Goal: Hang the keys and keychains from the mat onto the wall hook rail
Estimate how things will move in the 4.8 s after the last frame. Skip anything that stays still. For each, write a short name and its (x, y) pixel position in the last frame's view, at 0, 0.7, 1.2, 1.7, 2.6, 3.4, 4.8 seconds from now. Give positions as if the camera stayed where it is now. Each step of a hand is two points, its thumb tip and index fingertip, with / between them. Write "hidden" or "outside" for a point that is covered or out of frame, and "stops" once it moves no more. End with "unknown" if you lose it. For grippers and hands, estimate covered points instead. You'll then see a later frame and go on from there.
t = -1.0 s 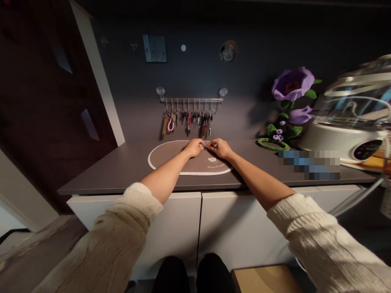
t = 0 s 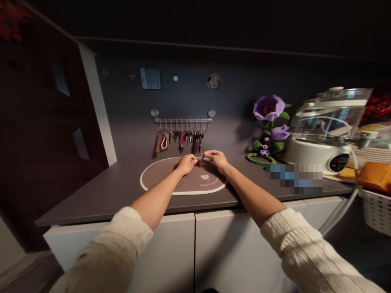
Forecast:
tan strap keychain: (158, 143) (158, 143) (158, 143) (158, 143) (158, 143) (158, 143) (167, 136)
pink loop keychain: (164, 142) (164, 142) (164, 142) (164, 142) (164, 142) (164, 142) (175, 139)
small key on a ring: (202, 159) (210, 137) (209, 132) (210, 133) (207, 134) (207, 134) (204, 131)
left hand: (196, 161)/(197, 162) (197, 163)/(199, 165) (197, 164)/(198, 165) (197, 163)/(199, 165) (193, 160)/(183, 137) (172, 186)/(152, 155) (174, 129)/(173, 134)
right hand: (204, 153)/(205, 154) (210, 132)/(211, 133) (210, 129)/(211, 127) (210, 129)/(210, 128) (203, 147)/(208, 136) (191, 180)/(203, 150) (197, 129)/(200, 132)

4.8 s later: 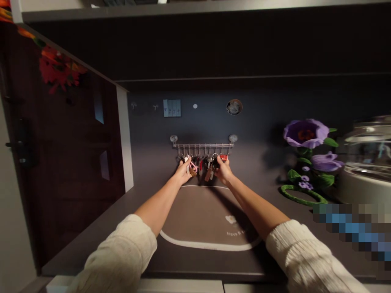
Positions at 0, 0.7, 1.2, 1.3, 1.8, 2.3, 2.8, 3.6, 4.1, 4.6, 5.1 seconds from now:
tan strap keychain: (183, 163) (188, 150) (188, 148) (189, 148) (188, 175) (182, 201) (165, 225) hidden hidden hidden (181, 200)
pink loop keychain: (192, 166) (194, 151) (194, 150) (195, 149) (193, 180) (188, 197) (181, 200) stops
red keychain with silver keys: (201, 165) (201, 148) (201, 147) (202, 147) (201, 185) (195, 195) stops
dark brown leather keychain: (209, 172) (208, 159) (218, 153) (222, 150) (217, 182) (211, 206) (218, 205) stops
bunch of black and silver keys: (207, 162) (211, 153) (221, 147) (224, 144) (213, 176) (213, 198) (195, 204) stops
left hand: (191, 156)/(190, 160) (184, 144)/(195, 141) (184, 141)/(194, 141) (184, 141)/(194, 141) (197, 167)/(196, 169) (188, 213)/(188, 197) (184, 171)/(182, 192) (181, 185)/(177, 200) (189, 194)/(189, 195) (188, 197)/(189, 198) (187, 187)/(186, 188)
right hand: (217, 156)/(220, 158) (224, 153)/(224, 152) (229, 148)/(224, 143) (230, 144)/(226, 141) (212, 173)/(212, 172) (230, 206)/(224, 197) (212, 174)/(214, 198) (210, 182)/(212, 201) (199, 186)/(197, 184) (196, 192)/(194, 192) (195, 191)/(192, 190)

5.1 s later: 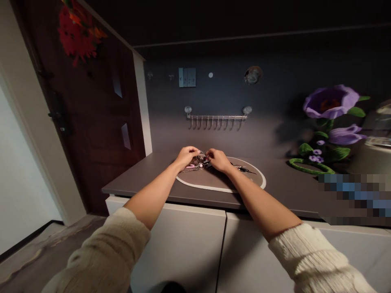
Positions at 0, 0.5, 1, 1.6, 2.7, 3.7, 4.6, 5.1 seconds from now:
tan strap keychain: (196, 160) (195, 155) (197, 157) (195, 144) (186, 133) (188, 137) stops
pink loop keychain: (193, 169) (193, 169) (193, 169) (193, 169) (193, 169) (193, 169) (202, 165) (200, 164)
left hand: (201, 152)/(200, 153) (197, 144)/(194, 144) (200, 146)/(198, 146) (192, 138)/(193, 141) (182, 142)/(183, 145) (187, 147)/(188, 151) (201, 163)/(203, 165) (200, 163)/(202, 163)
right hand: (208, 157)/(205, 156) (202, 151)/(201, 150) (202, 151)/(203, 152) (201, 133)/(203, 136) (193, 126)/(192, 126) (195, 136)/(196, 135) (208, 161)/(205, 160) (207, 160)/(204, 160)

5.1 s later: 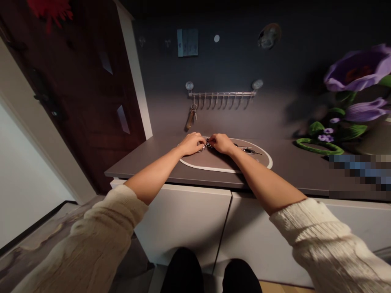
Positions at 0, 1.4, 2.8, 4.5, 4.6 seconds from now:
pink loop keychain: (203, 146) (195, 144) (199, 123) hidden (198, 118)
left hand: (204, 145)/(206, 145) (202, 131)/(201, 131) (192, 129)/(194, 132) stops
right hand: (211, 142)/(208, 142) (204, 134)/(206, 136) (207, 109)/(208, 112) unknown

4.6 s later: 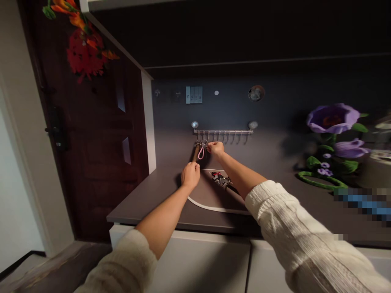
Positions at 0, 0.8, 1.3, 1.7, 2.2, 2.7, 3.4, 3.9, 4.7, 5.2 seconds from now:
red keychain with silver keys: (216, 175) (216, 175) (216, 175) (216, 175) (215, 177) (213, 176) (211, 171) (213, 170) (216, 167) (212, 168)
left hand: (197, 165)/(198, 167) (205, 167)/(206, 168) (213, 173)/(213, 174) (217, 178)/(213, 180) (212, 178)/(211, 180) (203, 172)/(204, 174) (201, 166)/(203, 166) (205, 162)/(205, 162) (206, 161)/(206, 161) (199, 162)/(200, 162)
right hand: (206, 144)/(206, 145) (226, 156)/(224, 157) (225, 172)/(221, 170) (225, 174)/(220, 172) (224, 174)/(220, 172) (225, 174)/(220, 171) (223, 173)/(220, 172) (218, 174)/(217, 175) (216, 175)/(215, 175) (219, 171)/(217, 171)

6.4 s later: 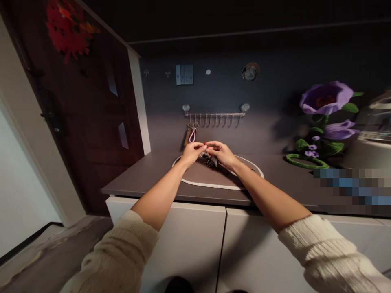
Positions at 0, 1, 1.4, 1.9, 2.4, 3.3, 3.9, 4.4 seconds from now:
red keychain with silver keys: (206, 150) (207, 147) (207, 135) (201, 129) (200, 131) (201, 134) stops
left hand: (207, 146)/(207, 146) (201, 144)/(202, 145) (196, 147)/(197, 151) (200, 150)/(200, 153) (201, 150)/(202, 152) (197, 152)/(198, 153) (196, 155)/(198, 156) (196, 156)/(198, 155)
right hand: (207, 150)/(206, 145) (206, 147)/(207, 149) (207, 130)/(206, 131) (200, 123)/(201, 124) (200, 123)/(200, 123) (201, 134)/(202, 134) (206, 157)/(205, 155) unknown

